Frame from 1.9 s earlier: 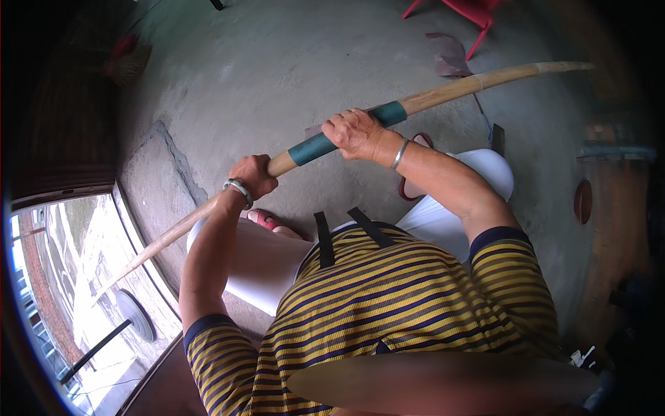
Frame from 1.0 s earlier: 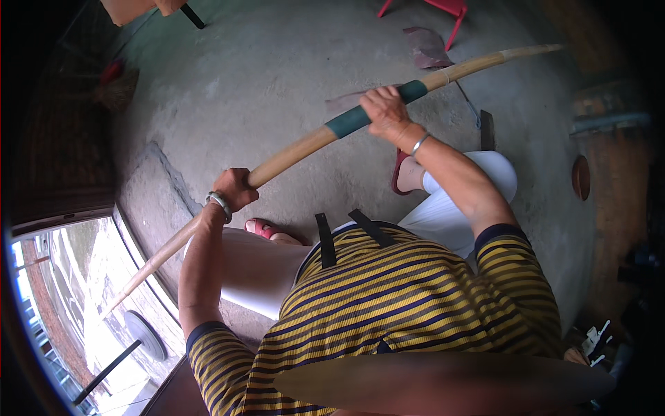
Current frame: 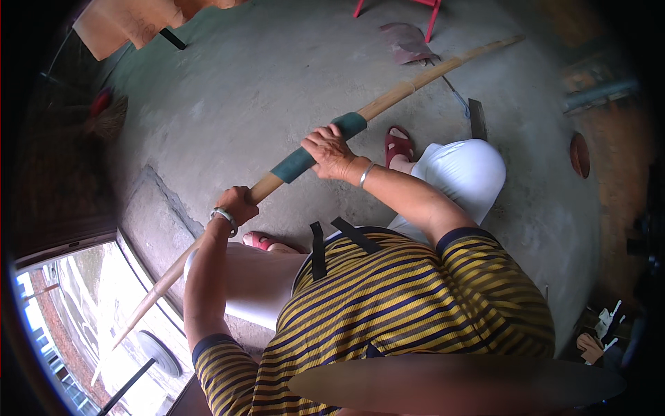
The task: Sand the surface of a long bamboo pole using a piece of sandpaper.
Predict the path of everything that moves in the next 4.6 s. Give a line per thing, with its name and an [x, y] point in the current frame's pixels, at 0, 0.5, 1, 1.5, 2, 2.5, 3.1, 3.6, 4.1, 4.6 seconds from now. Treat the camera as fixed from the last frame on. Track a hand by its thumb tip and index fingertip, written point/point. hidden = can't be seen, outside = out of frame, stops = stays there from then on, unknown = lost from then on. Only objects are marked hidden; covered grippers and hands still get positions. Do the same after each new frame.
long bamboo pole: [297, 163] [300, 166] [300, 169] [299, 172] [298, 173] [297, 175] [296, 178] [294, 178] stops
green sandpaper sheet: [320, 147] [379, 122] [393, 117] [397, 116] [404, 113] [401, 115] [365, 145] [354, 150] [349, 152] [348, 150]
right hand: [315, 163]/[310, 145] [370, 106]/[369, 107] [376, 105]/[377, 105] [381, 101]/[381, 103] [386, 100]/[387, 101] [379, 104]/[382, 106] [339, 132]/[344, 132] [327, 141]/[332, 138] [324, 142]/[330, 140] [319, 146]/[322, 142]

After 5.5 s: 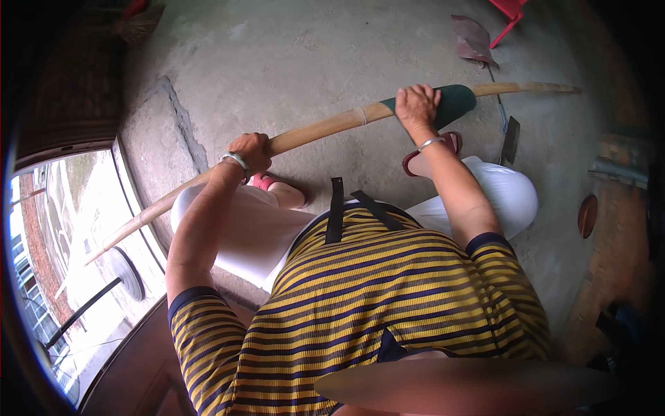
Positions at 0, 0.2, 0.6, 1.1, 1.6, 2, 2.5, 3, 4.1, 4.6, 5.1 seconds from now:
long bamboo pole: [320, 130] [315, 133] [319, 130] [323, 129] [302, 131] [301, 134] [303, 133] [307, 128] [318, 115] [325, 117] [312, 124]
green sandpaper sheet: [434, 107] [395, 119] [460, 107] [395, 111] [411, 83] [423, 82] [427, 73] [422, 73] [468, 46] [477, 53] [480, 60]
left hand: [266, 152]/[267, 147] [263, 154]/[264, 148] [263, 154]/[264, 147] [264, 155]/[264, 147] [276, 144]/[274, 133] [280, 145]/[283, 134] [284, 144]/[286, 136] [289, 152]/[284, 144] [272, 149]/[268, 139] [274, 150]/[272, 140] [280, 146]/[280, 137]
right hand: [397, 93]/[401, 94] [359, 109]/[366, 103] [435, 84]/[439, 83] [379, 98]/[392, 91] [420, 79]/[416, 78] [429, 73]/[421, 72] [437, 66]/[432, 61] [444, 67]/[431, 57] [474, 42]/[470, 39] [477, 47]/[473, 44] [484, 50]/[476, 45]

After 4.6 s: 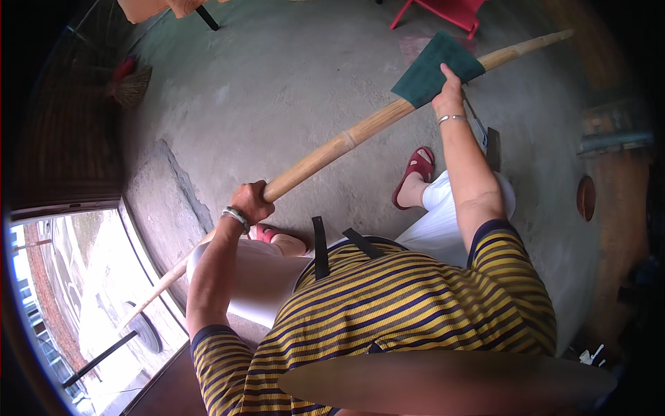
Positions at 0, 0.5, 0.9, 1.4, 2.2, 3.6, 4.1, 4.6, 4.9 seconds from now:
long bamboo pole: [312, 163] [300, 172] [296, 173] [302, 171] [309, 167] [307, 171] [312, 169] stops
green sandpaper sheet: [437, 70] [443, 76] [446, 64] [449, 65] [423, 89] [453, 81] [442, 82] [437, 84] [371, 112]
left hand: [270, 201]/[267, 192] [275, 196]/[274, 188] [277, 197]/[279, 188] [280, 196]/[281, 186] [284, 193]/[285, 184] [279, 195]/[281, 188] [271, 201]/[272, 192] stops
right hand: [435, 64]/[432, 62] [443, 65]/[436, 62] [443, 59]/[443, 56] [441, 62]/[439, 60] [423, 75]/[420, 72] [444, 73]/[439, 73] [439, 74]/[437, 74] [436, 78]/[437, 79] [384, 103]/[389, 96]

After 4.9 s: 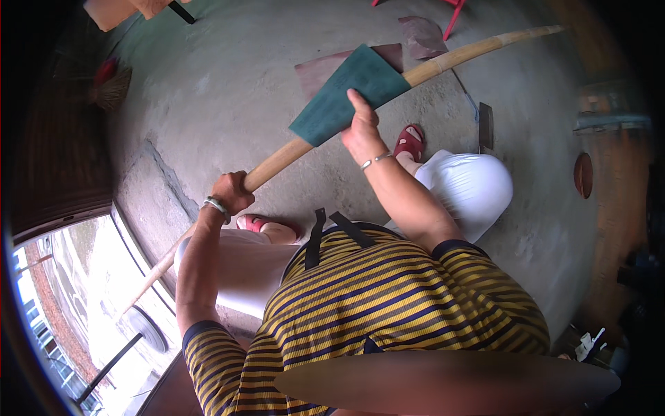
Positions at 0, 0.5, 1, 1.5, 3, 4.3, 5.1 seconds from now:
green sandpaper sheet: [350, 94] [385, 72] [433, 53] [342, 104] [512, 77] [404, 71] [416, 73]
left hand: [251, 191]/[249, 182] [251, 197]/[248, 192] [253, 195]/[249, 189] [256, 183]/[253, 175] [253, 183]/[251, 177] [261, 184]/[255, 179] [271, 157]/[261, 157]
right hand: [364, 83]/[369, 77] [392, 66]/[391, 64] [435, 43]/[442, 49] [348, 95]/[359, 86] [512, 74]/[501, 73] [411, 69]/[413, 72] [416, 65]/[412, 65]

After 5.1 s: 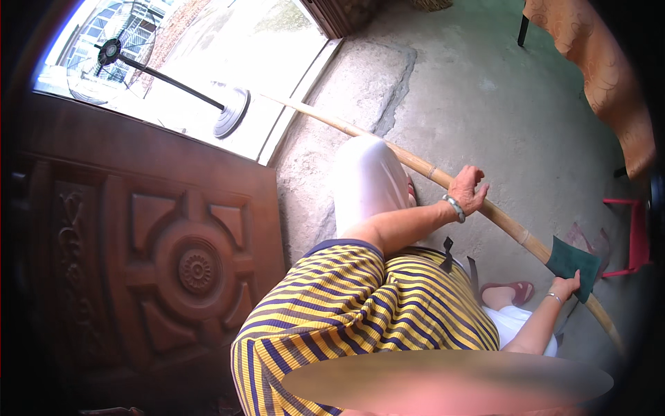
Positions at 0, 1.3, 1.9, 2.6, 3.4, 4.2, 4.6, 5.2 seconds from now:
long bamboo pole: [476, 202] [473, 202] [482, 206] [483, 209] [477, 209] [477, 209] [465, 198] [461, 200]
green sandpaper sheet: [574, 266] [524, 223] [574, 300] [564, 267] [504, 228] [536, 277] [535, 271] [498, 253]
left hand: [486, 185]/[481, 175] [443, 162]/[446, 170] [440, 161]/[443, 169] [441, 163]/[443, 171] [439, 164]/[440, 170] [439, 161]/[442, 171] [430, 155]/[434, 165] [439, 163]/[440, 171]
right hand: [580, 263]/[578, 260] [539, 229]/[544, 230] [589, 307]/[584, 308] [547, 285]/[562, 254] [499, 232]/[506, 219] [533, 274]/[541, 263] [529, 265]/[538, 256] [489, 227]/[502, 236]

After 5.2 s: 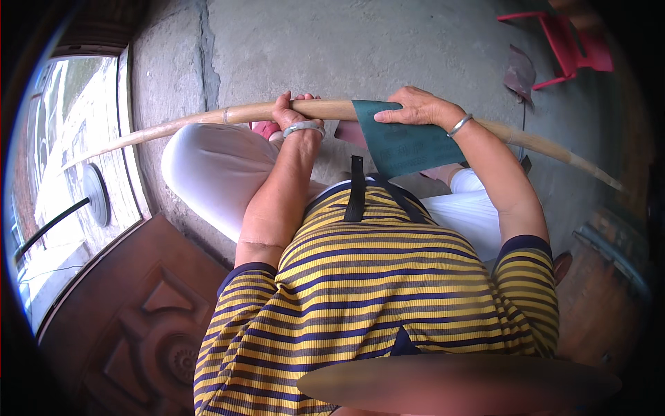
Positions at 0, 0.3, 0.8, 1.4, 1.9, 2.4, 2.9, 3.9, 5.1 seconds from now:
green sandpaper sheet: [412, 139] [467, 144] [455, 143] [405, 133] [408, 134] [432, 137] [453, 140] [464, 146] [459, 145]
left hand: [282, 91]/[289, 97] [268, 91]/[275, 97] [266, 91]/[273, 97] [265, 92]/[274, 98] [264, 91]/[272, 97] [268, 91]/[276, 97] [267, 92]/[274, 97] stops
right hand: [381, 120]/[405, 116] [441, 117]/[453, 121] [427, 116]/[445, 121] [385, 108]/[407, 113] [384, 108]/[408, 111] [405, 114]/[424, 113] [426, 113]/[442, 117] [439, 118]/[451, 122] [439, 117]/[455, 123]

